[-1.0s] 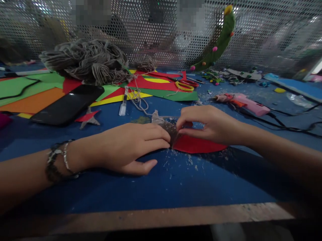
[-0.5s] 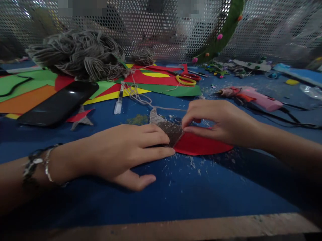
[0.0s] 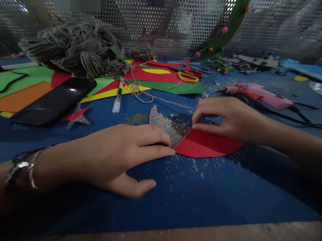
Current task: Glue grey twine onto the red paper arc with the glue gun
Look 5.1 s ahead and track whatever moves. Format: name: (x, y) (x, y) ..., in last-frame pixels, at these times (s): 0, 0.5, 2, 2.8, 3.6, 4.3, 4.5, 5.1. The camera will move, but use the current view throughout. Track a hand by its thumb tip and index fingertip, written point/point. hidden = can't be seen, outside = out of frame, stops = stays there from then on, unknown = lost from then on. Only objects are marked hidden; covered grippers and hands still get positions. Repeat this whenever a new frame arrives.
left hand: (154, 176)/(172, 157) (150, 172)/(174, 157) (152, 180)/(174, 158) (149, 199)/(176, 158) (152, 196)/(174, 157) (150, 195)/(172, 156) (152, 195)/(172, 158) (152, 192)/(172, 161)
right hand: (192, 126)/(196, 129) (190, 125)/(197, 129) (190, 126)/(198, 128) (190, 126)/(198, 128) (192, 125)/(197, 128) (186, 124)/(188, 126) (182, 133)/(187, 126) (188, 127)/(186, 128)

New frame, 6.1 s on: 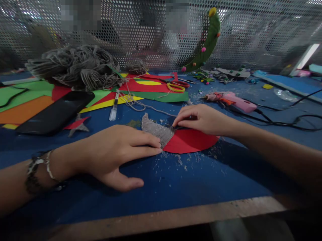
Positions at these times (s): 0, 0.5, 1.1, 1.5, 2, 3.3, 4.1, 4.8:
red paper arc partly wrapped in twine: (180, 141) (181, 142) (185, 118) (207, 75) (175, 106) (184, 134) (183, 137) (183, 137)
pink glue gun: (234, 100) (234, 100) (234, 100) (234, 100) (234, 100) (234, 75) (199, 106) (197, 106)
grey twine strand: (158, 110) (158, 110) (155, 111) (153, 110) (150, 117) (152, 141) stops
left hand: (146, 177)/(160, 157) (150, 168)/(163, 151) (140, 121)/(128, 124) (138, 118)/(127, 119) (137, 122)/(140, 135) (151, 154)/(163, 125) (153, 151)/(164, 133) (153, 149)/(163, 133)
right hand: (178, 123)/(174, 128) (193, 140)/(187, 134) (191, 119)/(189, 125) (209, 84)/(212, 105) (174, 108)/(169, 117) (230, 92)/(238, 88) (204, 121)/(201, 106) (206, 120)/(202, 105)

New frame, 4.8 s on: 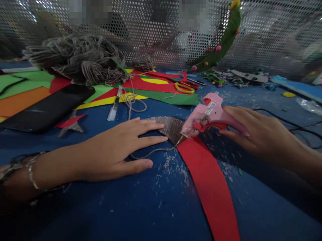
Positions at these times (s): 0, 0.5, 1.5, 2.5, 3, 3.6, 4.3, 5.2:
pink glue gun: (211, 114) (212, 114) (216, 107) (222, 101) (234, 103) (249, 105) stops
grey twine strand: (153, 151) (153, 151) (153, 151) (153, 151) (156, 150) (152, 144) hidden (170, 116)
left hand: (153, 163)/(167, 142) (151, 161)/(167, 142) (151, 161)/(167, 143) (149, 158)/(165, 141) (147, 151)/(147, 153) (143, 142)/(150, 138) (150, 157)/(160, 139) (152, 177)/(172, 143)
right hand: (221, 133)/(215, 112) (222, 130)/(219, 114) (227, 124)/(223, 107) (230, 114)/(228, 108) unknown

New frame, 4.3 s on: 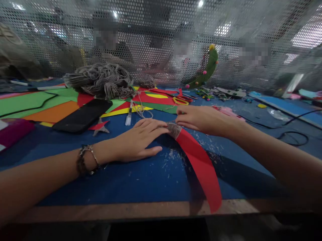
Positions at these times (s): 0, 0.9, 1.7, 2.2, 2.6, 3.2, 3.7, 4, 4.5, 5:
left hand: (161, 146)/(166, 136) (161, 162)/(174, 140) (163, 163)/(175, 143) (163, 164)/(173, 142) (165, 167)/(175, 139) (181, 145)/(180, 131) (173, 148)/(177, 136) (170, 149)/(177, 138) stops
right hand: (178, 123)/(180, 126) (185, 123)/(187, 129) (183, 124)/(186, 126) (182, 124)/(186, 125) (182, 124)/(187, 125) (183, 124)/(187, 125) (184, 124)/(187, 125) (184, 122)/(185, 122) (182, 132)/(180, 135) (181, 133)/(180, 136)

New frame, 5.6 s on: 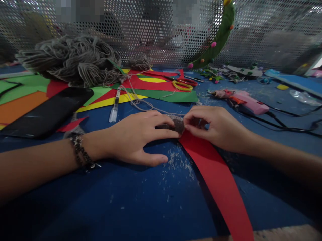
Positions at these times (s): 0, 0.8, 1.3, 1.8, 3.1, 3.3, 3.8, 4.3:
grey twine strand: (169, 114) (174, 114) (177, 114) (173, 114) (169, 113) stops
left hand: (168, 158)/(178, 139) (167, 159)/(179, 138) (167, 158)/(179, 139) (167, 158)/(178, 140) (166, 162)/(178, 144) (166, 162)/(178, 144) (165, 165)/(178, 145) (165, 165)/(177, 148)
right hand: (188, 125)/(186, 130) (195, 110)/(195, 113) (215, 94)/(209, 97) (191, 119)/(191, 121) (187, 115)/(187, 120) (188, 115)/(184, 119) (187, 114)/(181, 119) (187, 114)/(181, 119)

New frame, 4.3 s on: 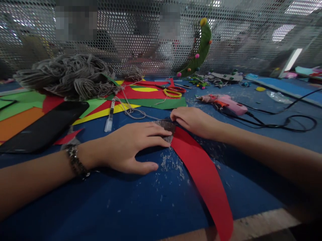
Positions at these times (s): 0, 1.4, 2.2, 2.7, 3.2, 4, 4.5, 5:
red paper arc partly wrapped in twine: (184, 145) (185, 142) (177, 119) (173, 131) (172, 130) (177, 114) (182, 101) (184, 102)
grey twine strand: (158, 119) (161, 118) (150, 102) (152, 96) (153, 124) (159, 120) (161, 117) (168, 124)
left hand: (157, 167)/(168, 150) (154, 132)/(153, 123) (137, 101)/(138, 113) (150, 140)/(171, 113) (148, 126)/(149, 123) (146, 121)/(154, 130) (149, 132)/(158, 132) (156, 147)/(156, 149)
right hand: (176, 119)/(172, 124) (178, 117)/(172, 121) (182, 117)/(184, 122) (180, 125)/(177, 131) (180, 124)/(174, 128) (185, 112)/(185, 120) (187, 102)/(186, 109) (191, 101)/(191, 109)

